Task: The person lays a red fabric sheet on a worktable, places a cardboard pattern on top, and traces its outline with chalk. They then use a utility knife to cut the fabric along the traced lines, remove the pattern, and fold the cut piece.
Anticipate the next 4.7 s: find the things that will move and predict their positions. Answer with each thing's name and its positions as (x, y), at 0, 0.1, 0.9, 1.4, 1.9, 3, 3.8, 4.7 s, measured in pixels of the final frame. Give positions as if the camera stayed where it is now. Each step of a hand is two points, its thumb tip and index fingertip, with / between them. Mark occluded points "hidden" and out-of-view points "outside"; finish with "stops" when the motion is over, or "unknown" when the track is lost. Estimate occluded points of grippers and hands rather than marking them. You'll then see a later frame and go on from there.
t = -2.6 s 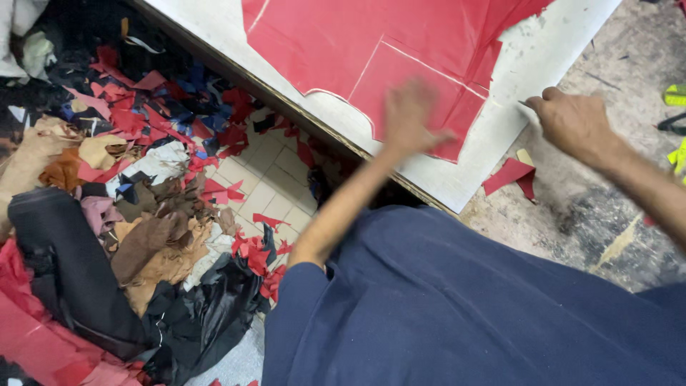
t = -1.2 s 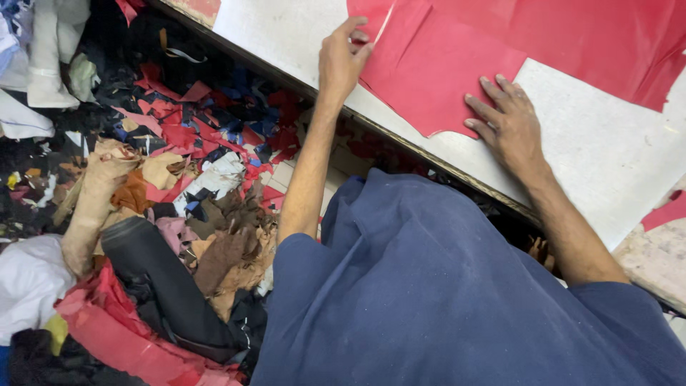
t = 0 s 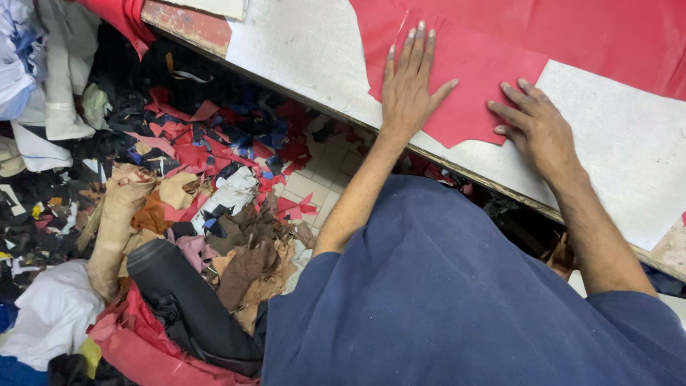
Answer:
left hand: (461, 81)/(431, 30) (460, 83)/(428, 32) (458, 89)/(421, 35) (452, 88)/(415, 34) (451, 93)/(411, 34) (443, 42)/(384, 19) (402, 43)/(400, 23) (436, 51)/(388, 19)
right hand: (496, 130)/(491, 105) (496, 130)/(491, 105) (499, 130)/(489, 109) (484, 134)/(493, 98) (481, 141)/(501, 81) (475, 144)/(493, 79) (469, 150)/(486, 86) (470, 149)/(487, 84)

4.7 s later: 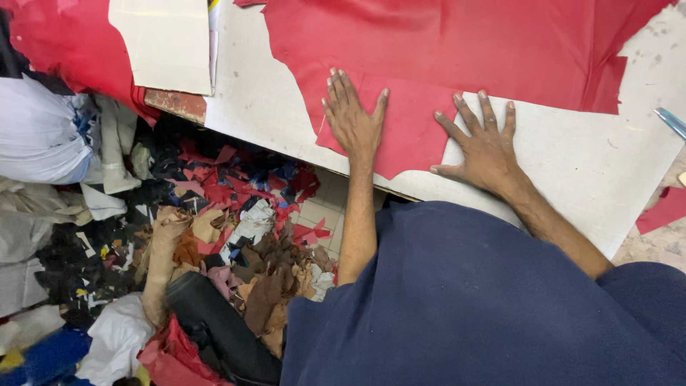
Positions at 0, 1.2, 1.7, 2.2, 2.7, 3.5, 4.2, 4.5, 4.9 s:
blue utility knife: (672, 122) (509, 67) (362, 57) (361, 60) (408, 70) (522, 98) (347, 117) (356, 101) (355, 115)
left hand: (388, 91)/(340, 72) (406, 85)/(346, 65) (405, 85)/(344, 66) (406, 87)/(344, 67) (404, 88)/(345, 69) (405, 87)/(345, 67) (369, 74)/(378, 65) (383, 77)/(391, 73) (391, 79)/(397, 78)
right hand: (430, 175)/(436, 115) (523, 84)/(528, 63) (381, 62)/(359, 53) (373, 64)/(360, 58) (424, 75)/(401, 67) (548, 107)/(522, 87) (351, 126)/(356, 106) (357, 110)/(363, 91) (356, 125)/(362, 107)

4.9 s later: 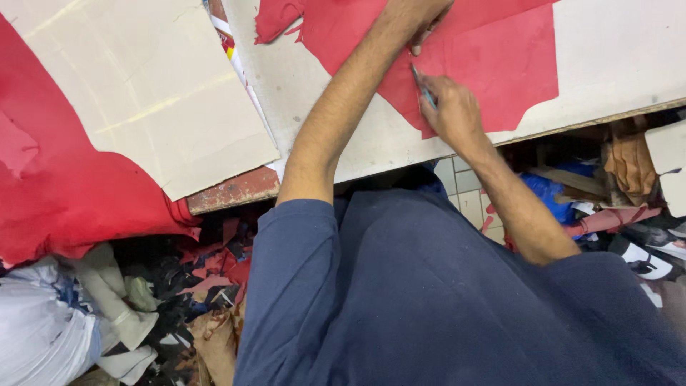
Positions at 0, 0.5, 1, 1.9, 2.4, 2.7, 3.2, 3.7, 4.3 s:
small red leather cut panel: (495, 70) (495, 70) (467, 80) (567, 59) (563, 62) (550, 65) (563, 63) (616, 34) outside
blue utility knife: (424, 89) (433, 162) (533, 38) (608, 92) (606, 98) outside outside stops
left hand: (412, 42)/(419, 38) (411, 28)/(415, 27) (408, 65)/(402, 51) (482, 102)/(492, 88) (469, 103)/(484, 92) (459, 98)/(468, 81) (482, 88)/(462, 77) (545, 56)/(541, 42) outside
right hand: (424, 100)/(422, 78) (439, 173)/(438, 152) (514, 54)/(533, 48) (627, 89)/(601, 76) (612, 102)/(600, 85) (653, 52)/(681, 22) (590, 94)/(593, 72) (622, 53)/(629, 37) (598, 70)/(600, 57)

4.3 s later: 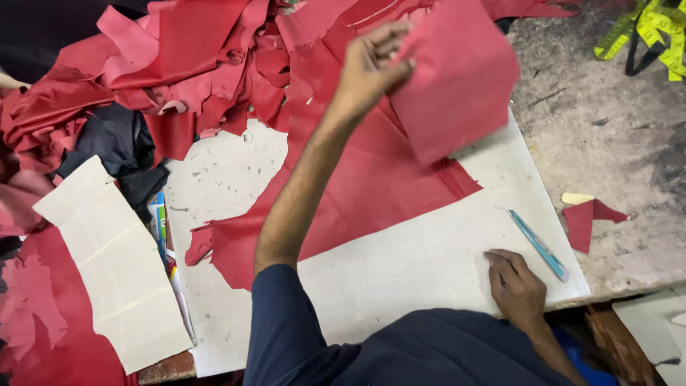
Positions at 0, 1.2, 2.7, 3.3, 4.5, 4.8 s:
red leather sheet with straight cut edge: (359, 177) (354, 172) (335, 273) (351, 270) (387, 252) (383, 252)
left hand: (408, 64)/(410, 35) (254, 260)/(237, 273) (243, 303)/(241, 307) (237, 305)/(234, 310) (210, 314)/(217, 324) (213, 313)/(219, 321)
right hand: (494, 265)/(489, 255) (468, 169)/(483, 160) (392, 237)/(426, 199) (394, 265)/(421, 221) (469, 240)/(476, 214) (470, 239)/(477, 213)

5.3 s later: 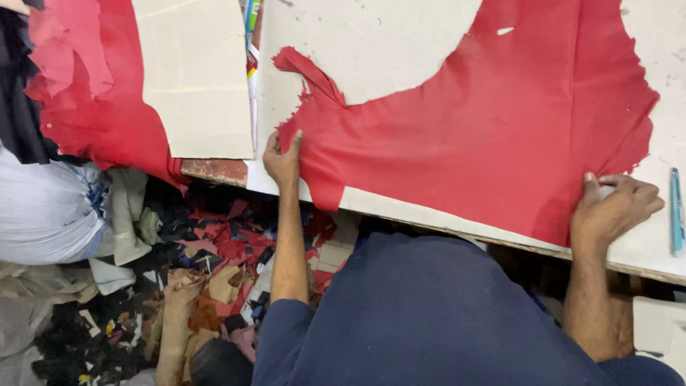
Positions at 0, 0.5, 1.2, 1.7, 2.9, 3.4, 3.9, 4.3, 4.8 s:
red leather sheet with straight cut edge: (504, 134) (455, 117) (294, 146) (80, 69) hidden hidden hidden hidden hidden
cream cardboard pattern: (195, 73) (195, 73) (195, 73) (195, 73) (530, 196) outside (654, 362) stops
whole red leather hide: hidden hidden hidden hidden hidden hidden (239, 178) (362, 296) (503, 116)
left hand: (299, 132)/(287, 128) (309, 133)/(311, 124) (180, 198)/(146, 193) (146, 128)/(117, 117) unknown
right hand: (587, 187)/(607, 187) (489, 170)/(523, 90) (360, 117)/(334, 101) unknown

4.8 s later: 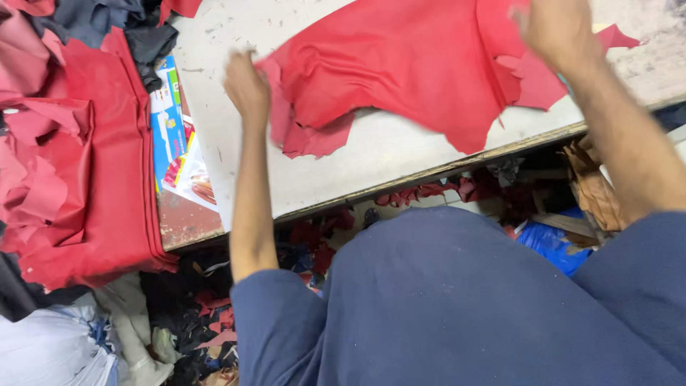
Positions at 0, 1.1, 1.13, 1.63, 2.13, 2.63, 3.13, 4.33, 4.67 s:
whole red leather hide: (413, 70) (403, 70) (400, 80) (377, 171) outside (356, 86) (361, 99) (385, 110) (389, 108)
left hand: (263, 64)/(257, 49) (380, 124)/(389, 113) (378, 121)/(380, 110) (174, 100)/(188, 66) (111, 5)/outside (224, 117)/(203, 103) (436, 222)/(434, 202) (382, 202)/(377, 197) (375, 183)/(358, 174)
right hand: (500, 41)/(506, 14) (424, 162)/(415, 139) (415, 174)/(404, 153) (499, 57)/(474, 16) outside (502, 154)/(483, 151) (480, 183)/(470, 172) (508, 182)/(503, 175) (512, 173)/(510, 157)

